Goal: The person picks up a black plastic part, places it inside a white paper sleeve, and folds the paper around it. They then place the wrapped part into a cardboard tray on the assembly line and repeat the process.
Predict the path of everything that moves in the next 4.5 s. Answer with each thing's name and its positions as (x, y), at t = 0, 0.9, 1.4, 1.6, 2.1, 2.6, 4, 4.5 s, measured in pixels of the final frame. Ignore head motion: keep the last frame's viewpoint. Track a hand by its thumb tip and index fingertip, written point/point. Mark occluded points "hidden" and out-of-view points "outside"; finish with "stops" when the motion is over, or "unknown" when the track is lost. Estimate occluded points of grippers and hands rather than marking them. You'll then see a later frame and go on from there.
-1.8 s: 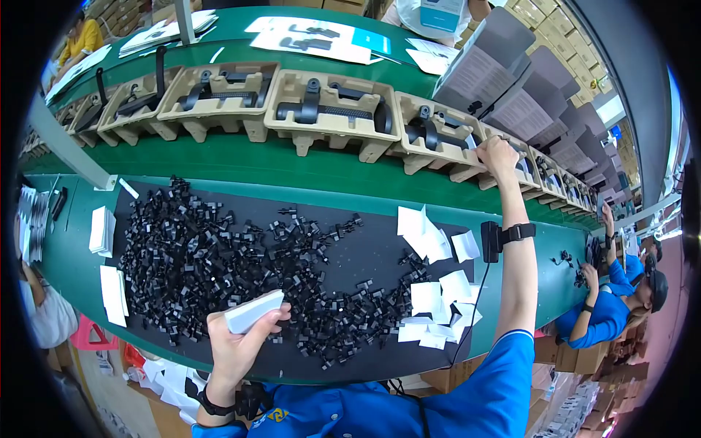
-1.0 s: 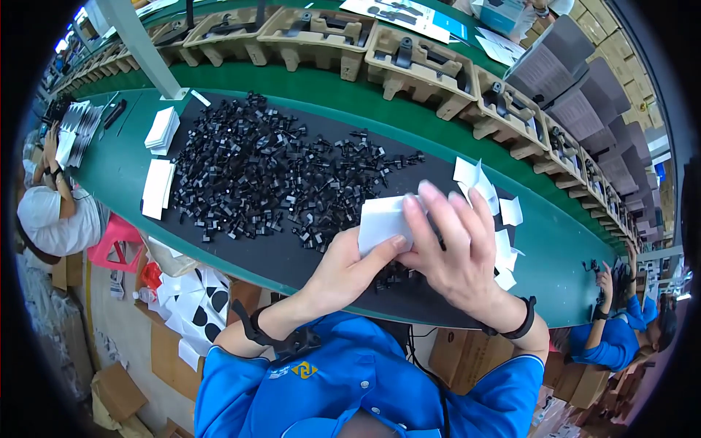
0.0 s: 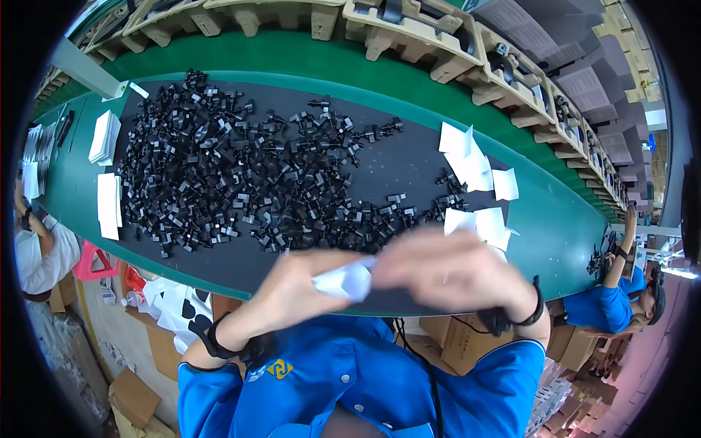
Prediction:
stack of white paper sleeves: (342, 274) (338, 269) (349, 260) (306, 255) (330, 259) (337, 234) (234, 192) (298, 181)
white paper sleeve: (348, 284) (342, 281) (373, 269) (348, 258) (393, 291) (383, 280) (484, 62) hidden
left hand: (364, 317)/(368, 279) (359, 286)/(373, 247) (356, 275)/(381, 220) (346, 272)/(330, 190) (363, 285)/(351, 215) (372, 277)/(365, 216) (239, 184)/(246, 169) (306, 191)/(329, 179)
right hand: (403, 281)/(381, 269) (402, 304)/(395, 285) (394, 290)/(386, 269) (390, 292)/(379, 260) (406, 295)/(402, 280) (424, 296)/(413, 270) (485, 65)/(499, 70) (324, 229)/(308, 151)

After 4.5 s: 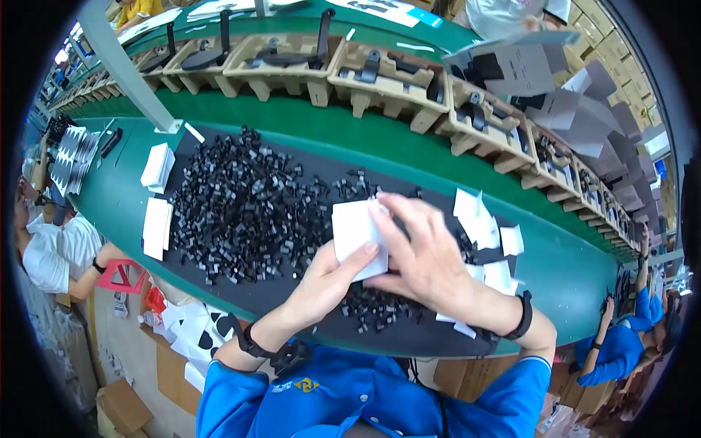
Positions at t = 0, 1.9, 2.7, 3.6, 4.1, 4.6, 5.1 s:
stack of white paper sleeves: (359, 235) (357, 279) (370, 289) (382, 289) (376, 285) (386, 263) (396, 296)
white paper sleeve: hidden (356, 291) (373, 297) (409, 297) (419, 304) (419, 298) (420, 320)
small black plastic part: hidden (439, 232) (412, 287) hidden hidden hidden hidden
left hand: (367, 243)/(384, 236) (381, 313)/(380, 279) (389, 316)/(393, 278) (401, 312)/(385, 240) (404, 305)/(390, 252) (415, 295)/(400, 238) (410, 312)/(410, 257)
right hand: (376, 279)/(374, 210) (449, 245)/(443, 230) (429, 288)/(426, 280) (427, 318)/(417, 299) (431, 307)/(427, 292) (454, 304)/(437, 288) (431, 313)/(434, 307)

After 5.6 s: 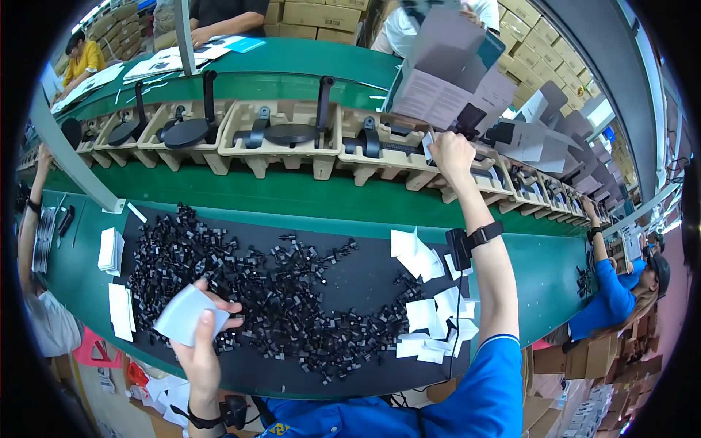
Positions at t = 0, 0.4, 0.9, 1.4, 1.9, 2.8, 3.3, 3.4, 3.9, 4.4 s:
stack of white paper sleeves: (189, 314) (134, 255) (88, 217) (106, 329) (122, 324) (126, 336) (123, 342) (122, 343) stops
black stand with round base: (292, 132) (292, 132) (290, 134) (313, 116) (343, 126) (235, 138) stops
black stand with round base: (187, 132) (187, 132) (187, 132) (187, 132) (187, 132) (188, 135) (225, 126) (224, 130) stops
left hand: (211, 309)/(201, 278) (153, 256)/(151, 224) (110, 214)/(112, 179) (124, 316)/(117, 290) (134, 313)/(130, 292) (140, 326)/(139, 307) (134, 329)/(131, 311) (133, 329)/(130, 311) (129, 331)/(124, 314) (126, 329)/(122, 311)
right hand: (430, 142)/(441, 141) (414, 139)/(425, 138) (308, 119)/(321, 144) (338, 106)/(344, 125) (361, 134)/(375, 118) (227, 124)/(241, 142) (265, 99)/(281, 93) (264, 102)/(279, 98) (272, 100)/(284, 109) (280, 130)/(289, 118)

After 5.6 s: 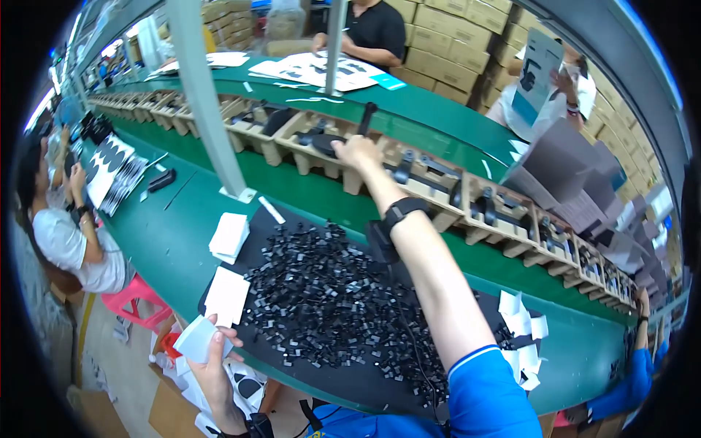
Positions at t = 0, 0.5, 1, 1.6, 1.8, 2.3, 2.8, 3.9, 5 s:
stack of white paper sleeves: (199, 341) (194, 344) (196, 341) (213, 334) (273, 331) (397, 349) (444, 373) (419, 385) (428, 387)
white paper sleeve: hidden hidden hidden hidden hidden hidden (447, 386) (425, 392) (439, 392)
black stand with round base: (331, 143) (373, 136) (381, 149) (384, 155) (421, 173) stops
left hand: (216, 331)/(211, 315) (212, 334)/(206, 318) (212, 330)/(207, 315) (230, 326)/(224, 312) (286, 326)/(288, 307) (413, 352)/(417, 335) (456, 392)/(463, 372) (431, 398)/(443, 372) (442, 398)/(457, 370)
right hand: (333, 142)/(353, 147) (379, 114)/(387, 118) (384, 127)/(390, 126) (378, 165)/(390, 156) (382, 190)/(387, 165) (422, 368)/(422, 337) (473, 395)/(470, 383) (465, 355)/(466, 346) (469, 409)/(458, 392)

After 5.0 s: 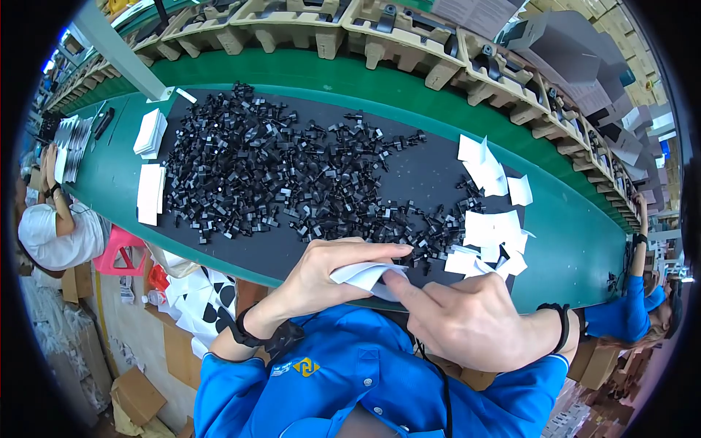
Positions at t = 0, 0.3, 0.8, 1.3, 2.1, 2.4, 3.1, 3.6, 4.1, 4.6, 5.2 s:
stack of white paper sleeves: (359, 272) (377, 267) (322, 242) (359, 229) (390, 272) (397, 243) (287, 174) (304, 187) (379, 197) (384, 230) (386, 213)
white paper sleeve: (375, 281) (388, 283) (389, 257) (406, 266) (421, 281) (433, 250) (547, 105) hidden hidden hidden hidden
left hand: (385, 292)/(402, 247) (393, 299)/(416, 244) (381, 273)/(362, 196) (388, 259)/(385, 200) (404, 274)/(418, 240) (412, 244)/(426, 229) (313, 173)/(309, 166) (316, 185)/(328, 180) (390, 209)/(404, 201) (393, 243)/(411, 229) (391, 239)/(406, 225)
right hand: (423, 314)/(400, 284) (424, 302)/(407, 286) (415, 288)/(415, 252) (438, 267)/(422, 256) (428, 279)/(430, 266) (447, 255)/(454, 244) (551, 106)/(556, 109) (542, 98)/(548, 85) (396, 226)/(394, 173) (411, 257)/(406, 228) (402, 240)/(405, 213)

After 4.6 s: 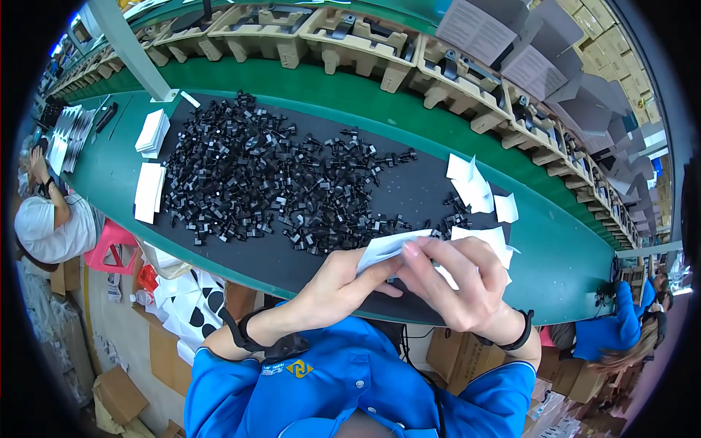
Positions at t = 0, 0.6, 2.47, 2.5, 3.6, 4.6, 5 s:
stack of white paper sleeves: (386, 246) (388, 229) (360, 255) (360, 256) (348, 256) (370, 232) (372, 234)
white paper sleeve: hidden (387, 245) (366, 267) (366, 269) (405, 262) (409, 257) (409, 263)
left hand: (394, 259)/(411, 247) (391, 256)/(406, 243) (380, 276)/(385, 248) (378, 277)/(384, 248) (392, 276)/(355, 187) (390, 247)/(382, 192) (394, 258)/(381, 193)
right hand: (411, 275)/(411, 244) (402, 258)/(409, 231) (390, 276)/(380, 254) (394, 279)/(382, 256) (406, 275)/(408, 256) (423, 266)/(421, 246) (438, 273)/(422, 256)

